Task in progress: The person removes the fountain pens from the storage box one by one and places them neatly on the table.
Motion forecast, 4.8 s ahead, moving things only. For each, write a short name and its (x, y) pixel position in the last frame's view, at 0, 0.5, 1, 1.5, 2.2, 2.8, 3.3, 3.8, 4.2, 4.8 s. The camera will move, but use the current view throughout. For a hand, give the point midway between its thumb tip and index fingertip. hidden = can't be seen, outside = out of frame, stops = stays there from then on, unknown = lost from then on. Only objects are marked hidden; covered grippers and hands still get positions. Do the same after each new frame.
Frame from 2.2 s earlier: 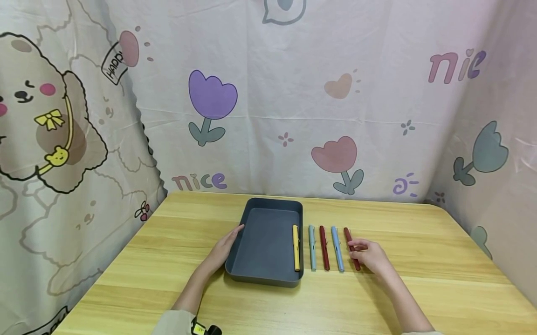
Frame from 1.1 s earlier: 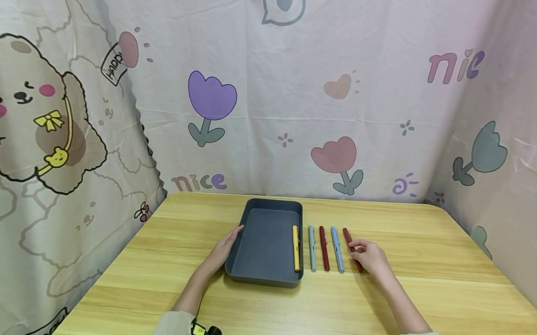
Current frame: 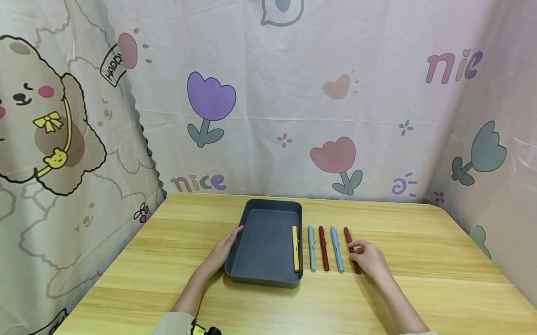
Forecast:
right hand: (347, 254) (347, 254) (347, 254) (347, 254) (348, 252) (344, 248) (322, 247) (293, 241) (280, 239) (272, 241)

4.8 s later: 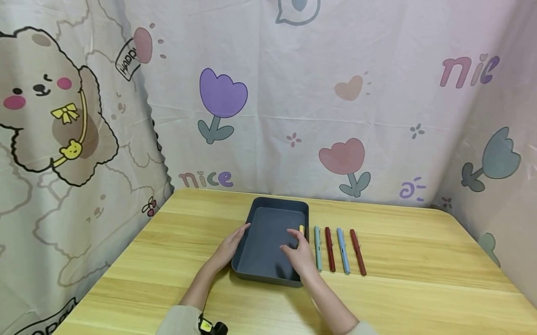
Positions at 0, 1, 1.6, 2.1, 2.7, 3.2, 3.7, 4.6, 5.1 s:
yellow fountain pen: (301, 247) (286, 246) (287, 246) (287, 246) (279, 246) stops
right hand: (280, 240) (268, 249) (272, 245) (271, 249) (275, 252) (273, 251) stops

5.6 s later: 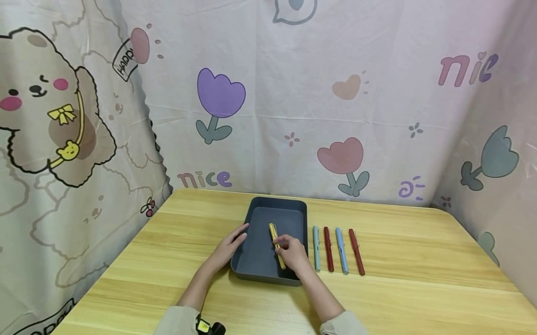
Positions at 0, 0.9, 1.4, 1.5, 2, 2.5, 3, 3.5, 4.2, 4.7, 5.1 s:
yellow fountain pen: (277, 246) (276, 242) (278, 238) (279, 237) (287, 237) (299, 241) (312, 243) (324, 246) (338, 246) (346, 247) (352, 248)
right hand: (269, 249) (268, 244) (270, 241) (271, 240) (279, 240) (292, 243) (305, 246) (318, 248) (332, 248) (341, 249) (347, 249)

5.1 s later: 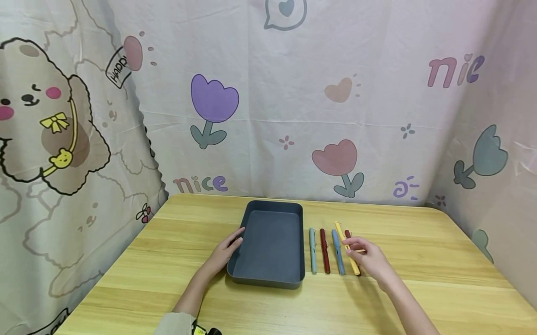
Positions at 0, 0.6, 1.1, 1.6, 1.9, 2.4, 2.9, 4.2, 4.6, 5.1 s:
yellow fountain pen: (347, 248) (359, 247) (364, 248) (367, 250) stops
right hand: (342, 250) (354, 249) (359, 250) (362, 252) (364, 253) (366, 254) (367, 255) stops

